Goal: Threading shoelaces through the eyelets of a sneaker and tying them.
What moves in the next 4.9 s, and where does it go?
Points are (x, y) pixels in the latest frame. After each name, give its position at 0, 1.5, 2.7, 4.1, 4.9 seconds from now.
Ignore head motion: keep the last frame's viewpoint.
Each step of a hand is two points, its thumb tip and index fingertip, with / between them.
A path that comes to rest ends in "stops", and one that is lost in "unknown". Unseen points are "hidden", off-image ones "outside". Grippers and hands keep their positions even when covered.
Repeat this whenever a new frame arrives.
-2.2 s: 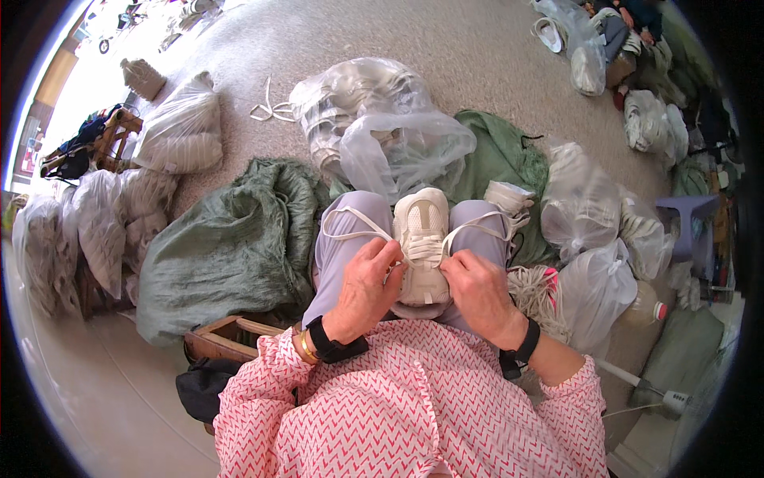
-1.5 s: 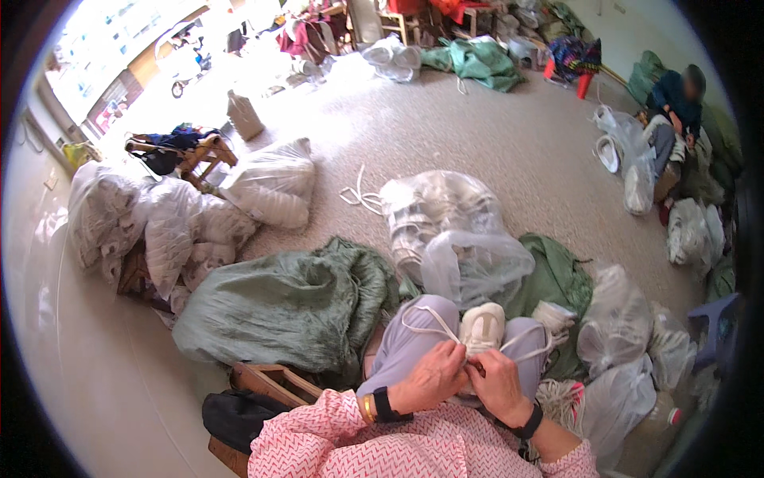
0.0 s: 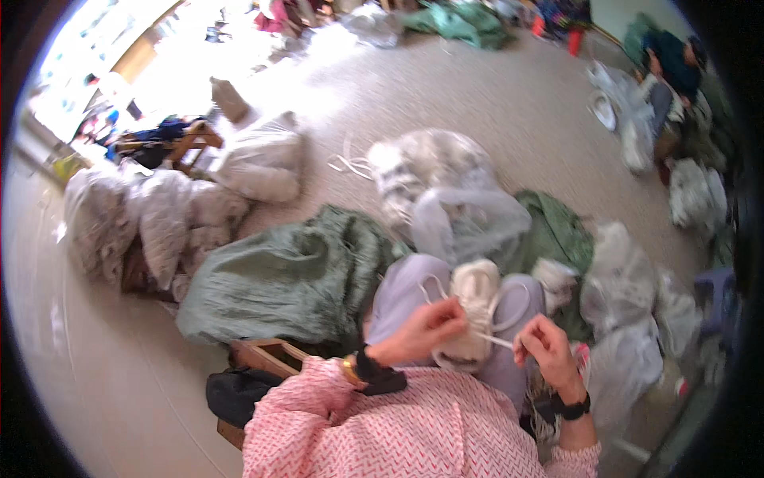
left hand: (463, 323)/(460, 326) (450, 331)/(440, 330) (449, 327)/(445, 319) (388, 344)/(381, 335) (383, 329)/(380, 328)
right hand: (524, 333)/(523, 341) (576, 365)/(574, 370) (500, 337)/(500, 329) (499, 352)/(504, 351) (530, 373)/(531, 373)

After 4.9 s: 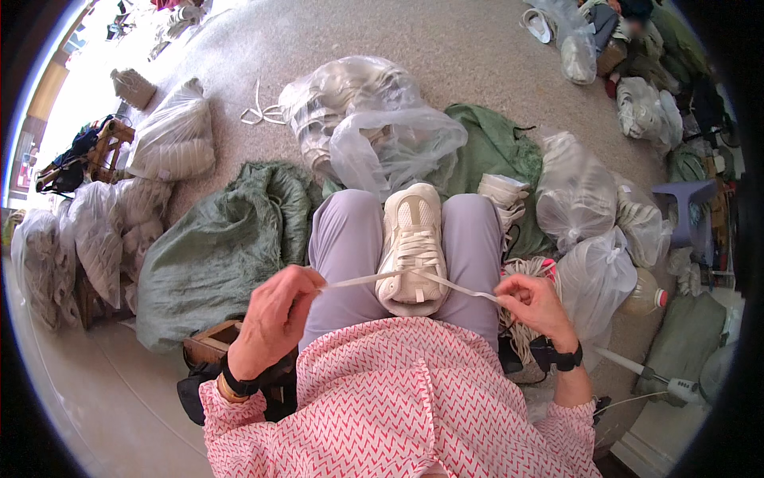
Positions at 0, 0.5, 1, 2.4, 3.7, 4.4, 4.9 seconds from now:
flat white shoelace: (413, 265) (414, 265) (413, 265) (413, 260) (412, 250) stops
left hand: (313, 291)/(308, 292) (332, 315)/(325, 307) (309, 298)/(304, 296) (201, 236)/(196, 237) (366, 272)/(356, 273) (383, 268)/(374, 267) (382, 271)/(382, 267)
right hand: (498, 302)/(499, 301) (456, 289)/(456, 280) (498, 283)/(498, 277) (545, 268)/(547, 273) (451, 265)/(446, 260) (456, 260)/(449, 253) (457, 282)/(462, 279)

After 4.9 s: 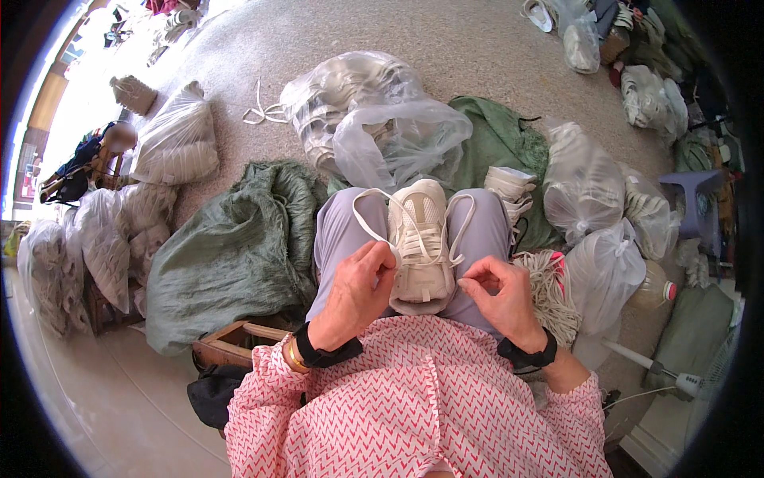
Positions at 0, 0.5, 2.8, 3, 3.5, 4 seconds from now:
flat white shoelace: (420, 247) (419, 246) (418, 243) (417, 250) (432, 262) (427, 262)
left hand: (389, 270)/(388, 266) (394, 269)/(391, 263) (393, 281)/(392, 269) (392, 281)/(390, 270) (419, 271)/(416, 261) (413, 278)/(406, 278)
right hand: (464, 280)/(470, 276) (448, 282)/(453, 261) (409, 274)/(411, 269) (437, 283)/(443, 280) (485, 313)/(489, 311) (505, 278)/(503, 291)

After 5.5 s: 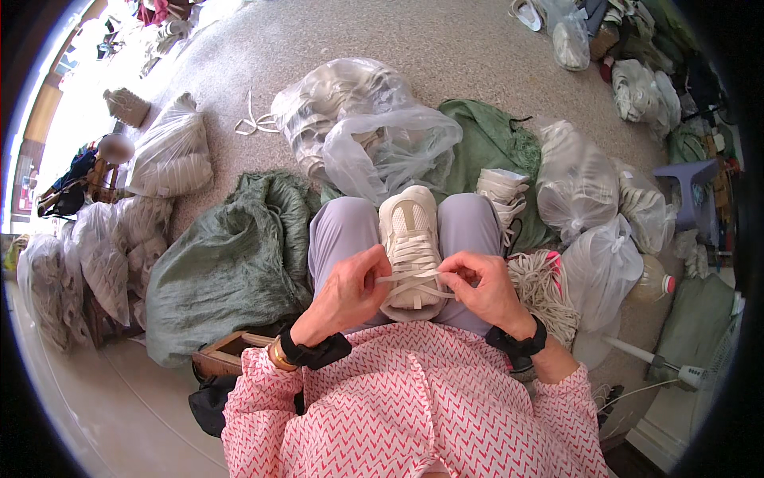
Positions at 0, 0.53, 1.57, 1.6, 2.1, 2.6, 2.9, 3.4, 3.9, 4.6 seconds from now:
left hand: (386, 284)/(382, 275) (382, 282)/(379, 270) (334, 295)/(328, 294) (329, 295)/(323, 294) (279, 295)/(274, 294) (273, 298)/(265, 298) (352, 252)/(339, 262) (386, 291)/(377, 291) stops
right hand: (447, 274)/(447, 266) (456, 269)/(457, 265) (493, 283)/(492, 277) (497, 282)/(497, 276) (527, 281)/(525, 277) (530, 294)/(530, 300) (507, 243)/(493, 249) (456, 275)/(452, 270) stops

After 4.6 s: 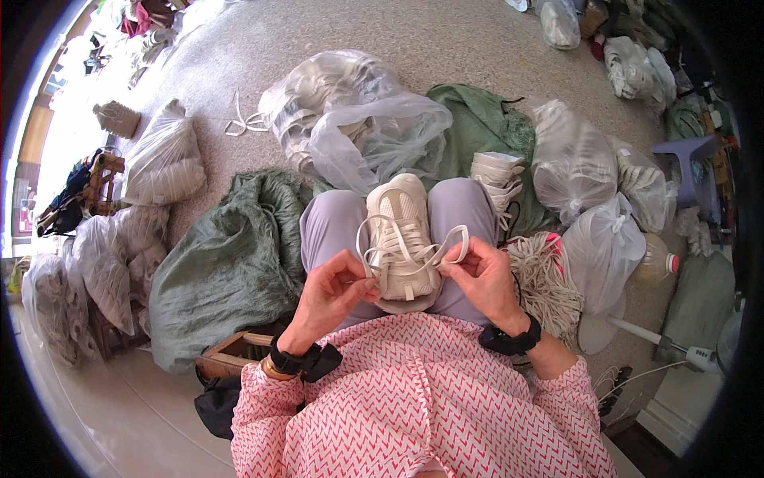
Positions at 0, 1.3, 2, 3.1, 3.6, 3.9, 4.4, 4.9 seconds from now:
left hand: (372, 281)/(366, 281) (380, 273)/(371, 273) (386, 287)/(375, 274) (377, 271)/(371, 265) (377, 271)/(371, 264) (377, 270)/(371, 263) (367, 261)/(366, 259) (368, 274)/(355, 269)
right hand: (445, 263)/(449, 259) (441, 264)/(445, 259) (445, 281)/(455, 269) (419, 296)/(421, 289) (390, 274)/(397, 268) (411, 297)/(417, 294) (445, 286)/(452, 277) (436, 280)/(445, 268)

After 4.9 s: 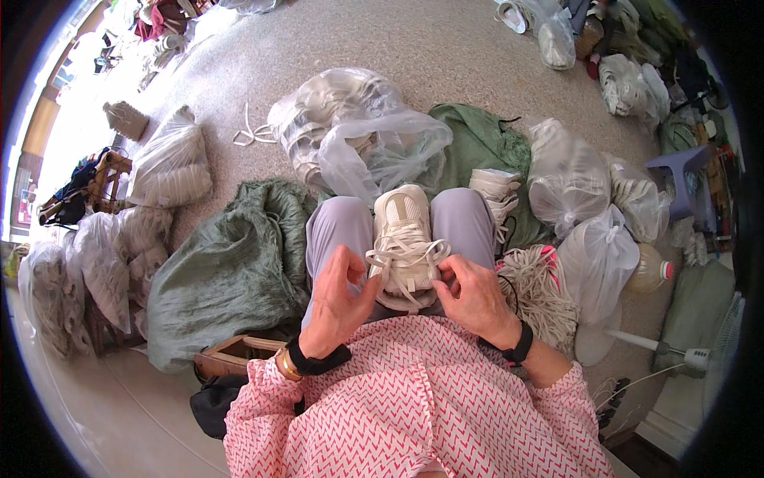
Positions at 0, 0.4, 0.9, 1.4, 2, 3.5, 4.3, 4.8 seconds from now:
cream sneaker upper: (403, 246) (403, 246) (355, 239) (389, 242) (412, 238) (514, 137) (497, 179) (495, 162)
flat white shoelace: (407, 252) (403, 248) (338, 231) (368, 234) (388, 227) hidden hidden hidden
left hand: (373, 274)/(361, 268) (395, 319)/(396, 303) (352, 288)/(332, 270) (374, 304)/(361, 280) (380, 290)/(392, 272) (353, 158)/(347, 159) (371, 173)/(361, 176) (365, 137)/(356, 141)
right hand: (437, 282)/(446, 271) (437, 268)/(445, 267) (434, 249)/(437, 248) (417, 287)/(412, 275) (458, 255)/(459, 251) (504, 160)/(503, 149) (489, 183)/(493, 174) (442, 160)/(441, 148)

